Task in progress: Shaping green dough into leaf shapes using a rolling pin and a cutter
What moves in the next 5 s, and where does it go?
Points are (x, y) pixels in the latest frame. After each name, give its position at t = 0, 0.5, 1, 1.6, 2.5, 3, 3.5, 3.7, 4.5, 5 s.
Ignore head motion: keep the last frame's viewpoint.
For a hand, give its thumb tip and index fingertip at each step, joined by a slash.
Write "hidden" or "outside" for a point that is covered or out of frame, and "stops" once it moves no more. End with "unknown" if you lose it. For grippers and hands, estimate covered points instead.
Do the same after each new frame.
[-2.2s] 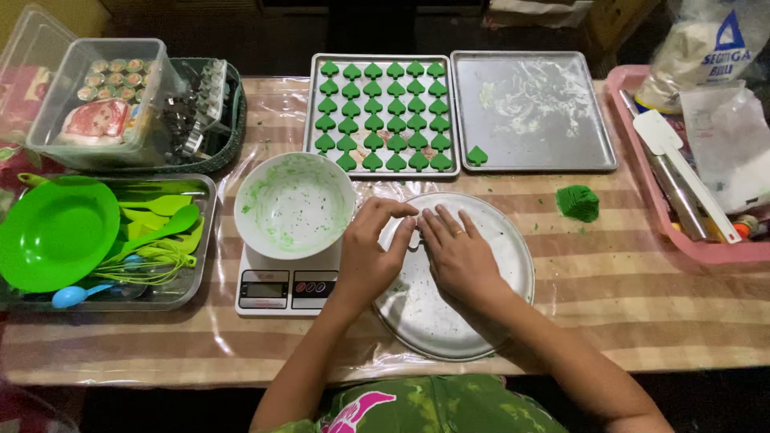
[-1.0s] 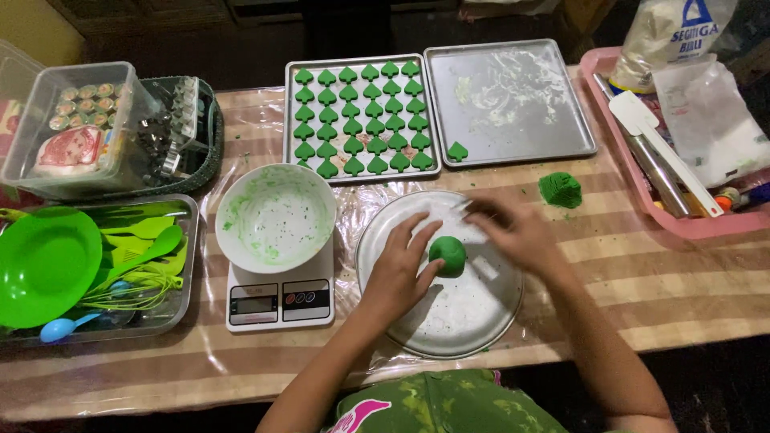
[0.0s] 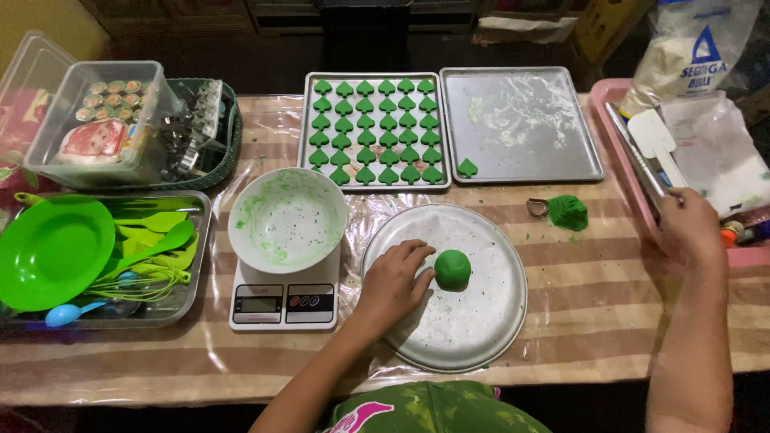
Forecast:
steel rolling pin: (645, 168) (660, 144) (482, 270) (458, 258) (450, 254) (449, 255) (454, 265) (453, 273) (450, 255) (448, 246)
left hand: (432, 272)/(433, 251) (432, 268)/(433, 246) (442, 288)/(434, 258) (435, 268)/(413, 262) (424, 214)/(422, 199) (420, 221)/(410, 205) (425, 244)/(416, 220) (426, 264)/(415, 234) (424, 229)/(421, 200) (419, 215)/(419, 185)
right hand: (670, 198)/(667, 194) (686, 202)/(681, 207) (534, 292)/(514, 267) (508, 272)/(510, 260) (477, 233)/(476, 208) (485, 232)/(485, 209) (489, 257)/(494, 228) (488, 275)/(498, 240) (476, 248)/(483, 211) (470, 230)/(482, 196)

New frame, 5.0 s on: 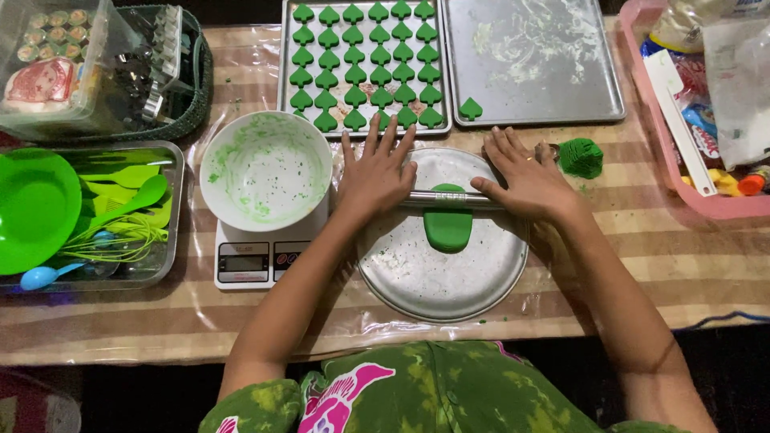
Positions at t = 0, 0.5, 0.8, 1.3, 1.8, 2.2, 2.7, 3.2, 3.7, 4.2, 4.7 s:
green dough piece: (448, 220) (447, 218) (447, 218) (447, 224) (446, 223) (448, 229) (451, 228) (443, 205) (443, 213) stops
steel rolling pin: (445, 200) (447, 218) (448, 227) (448, 247) (443, 263) (440, 275) (437, 273) (436, 272) (441, 203) (443, 198) (444, 184)
left hand: (413, 165)/(414, 130) (417, 205)/(412, 170) (413, 228)/(408, 194) (407, 271)/(406, 226) (402, 259)/(411, 252) (452, 209)/(451, 191) (464, 198)/(466, 195) (441, 242)/(448, 242) (404, 219)/(413, 197) (421, 206)/(413, 180) (423, 160)/(416, 133)
right hand: (471, 181)/(486, 142) (469, 222)/(490, 170) (468, 241)/(495, 190) (483, 258)/(505, 211) (510, 271)/(501, 250) (505, 292)/(490, 261) (501, 290)/(488, 262) (499, 287)/(488, 262) (502, 225)/(502, 200) (495, 199)/(497, 174) (478, 152)/(488, 122)

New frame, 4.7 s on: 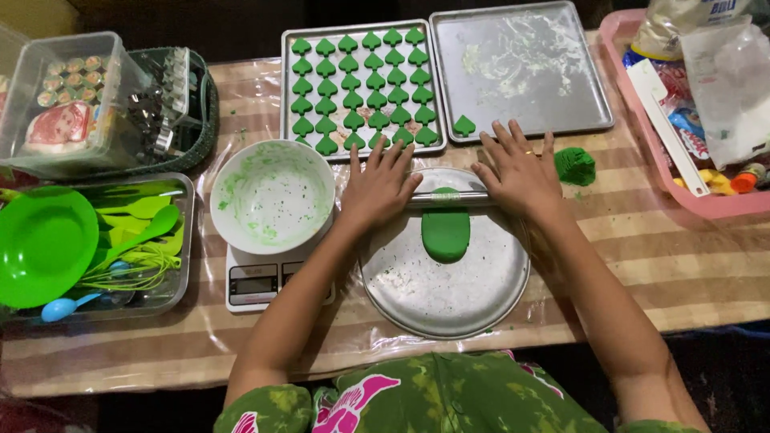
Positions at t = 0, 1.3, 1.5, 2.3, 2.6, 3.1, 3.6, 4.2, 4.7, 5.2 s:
steel rolling pin: (443, 198) (445, 240) (446, 246) (448, 268) (446, 259) (444, 232) (443, 212) (443, 200) (445, 231) (441, 202)
left hand: (421, 176)/(413, 151) (425, 234)/(418, 200) (425, 247)/(416, 209) (426, 324)/(414, 260) (435, 302)/(412, 238) (440, 233)/(414, 190) (427, 179)/(410, 147) (412, 149)/(396, 129) (420, 217)/(405, 191) (404, 153)/(398, 131)
right hand: (473, 166)/(481, 137) (478, 237)/(486, 199) (477, 250)/(487, 207) (487, 285)/(491, 247) (474, 268)/(495, 221) (460, 209)/(473, 171) (455, 174)/(467, 139) (458, 151)/(475, 118) (462, 213)/(491, 167) (458, 155)/(486, 112)

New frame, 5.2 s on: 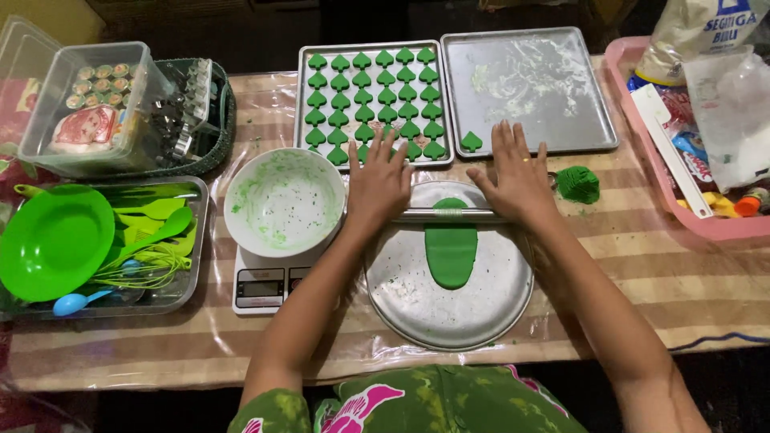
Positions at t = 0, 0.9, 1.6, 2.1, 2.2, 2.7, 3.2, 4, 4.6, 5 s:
steel rolling pin: (448, 215) (450, 199) (449, 215) (450, 213) (450, 210) (450, 212) (449, 213) (452, 219) (451, 235) (450, 243)
left hand: (413, 167)/(408, 146) (384, 131)/(394, 126) (393, 169)/(399, 148) (463, 212)/(455, 202) (459, 209)/(455, 202) (456, 198)/(452, 194) (446, 184)/(436, 157) (437, 172)/(423, 145) (441, 223)/(430, 191) (443, 249)/(427, 211)
right hand: (465, 170)/(493, 131) (487, 119)/(505, 93) (484, 161)/(503, 129) (479, 155)/(490, 140) (480, 153)/(490, 140) (480, 152)/(488, 142) (479, 164)/(490, 141) (484, 173)/(501, 140) (475, 205)/(493, 168) (478, 223)/(492, 189)

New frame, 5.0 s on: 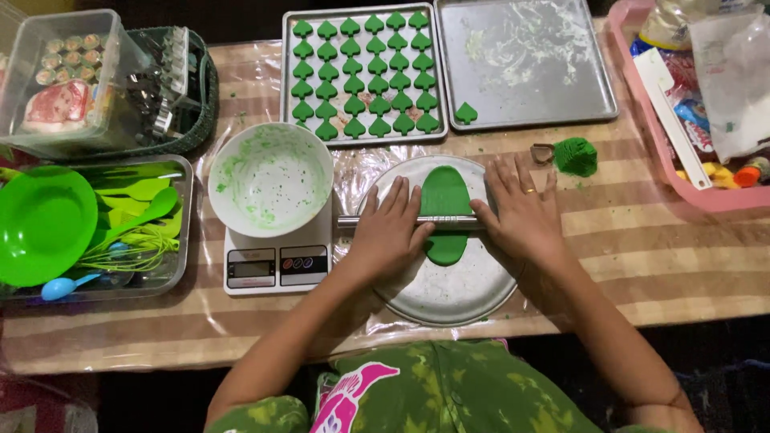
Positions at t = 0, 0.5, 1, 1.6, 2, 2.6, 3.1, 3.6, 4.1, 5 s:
green dough piece: (444, 215) (445, 221) (444, 219) (444, 220) (445, 221) (445, 229) (443, 230) (449, 245) (453, 215) (441, 212)
steel rolling pin: (443, 223) (444, 218) (443, 235) (443, 251) (445, 264) (442, 296) (442, 298) (442, 296) (442, 296) (443, 216)
left hand: (436, 229)/(420, 191) (427, 181)/(418, 149) (429, 222)/(421, 184) (425, 258)/(418, 219) (429, 302)/(420, 248) (422, 201)/(447, 169) (449, 194)/(452, 178) (457, 200)/(469, 209) (421, 198)/(420, 193) (401, 225)/(394, 211)
right hand: (472, 202)/(487, 166) (467, 178)/(480, 146) (470, 218)/(487, 181) (468, 250)/(489, 207) (469, 272)/(492, 227) (490, 299)/(491, 281) (484, 304)/(491, 282) (487, 302)/(491, 281) (483, 302)/(490, 280) (500, 230)/(507, 208)

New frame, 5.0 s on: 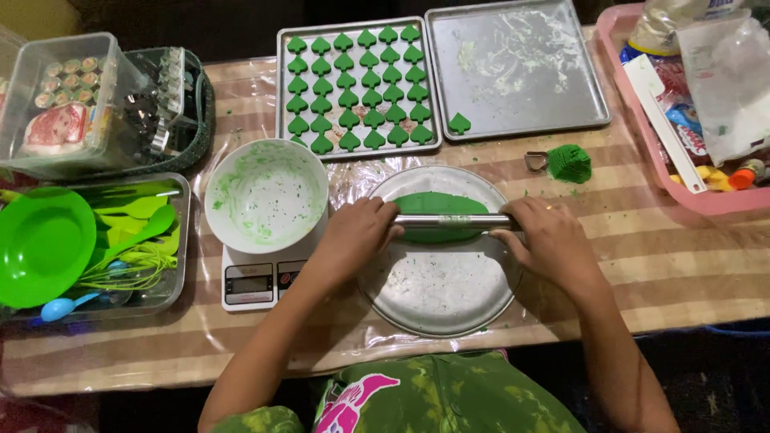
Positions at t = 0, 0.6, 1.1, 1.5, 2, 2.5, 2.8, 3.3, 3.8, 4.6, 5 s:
steel rolling pin: (440, 221) (439, 215) (441, 205) (441, 203) (437, 196) (440, 210) (437, 199) (439, 211) (437, 216) (437, 225) (433, 208)
left hand: (398, 233)/(391, 218) (396, 228)/(396, 194) (424, 198)/(404, 163) (418, 187)/(405, 155) (416, 161)/(403, 137) (408, 194)/(405, 168) (411, 168)/(405, 141) (407, 196)/(405, 165) (414, 212)/(394, 182) (409, 228)/(386, 201) (398, 188)/(402, 153)
right hand: (498, 234)/(504, 211) (491, 208)/(498, 182) (480, 181)/(489, 155) (474, 176)/(488, 147) (468, 165)/(480, 131) (470, 196)/(481, 158) (466, 169)/(480, 133) (465, 199)/(483, 155) (461, 209)/(484, 164) (468, 219)/(484, 178) (472, 172)/(489, 145)

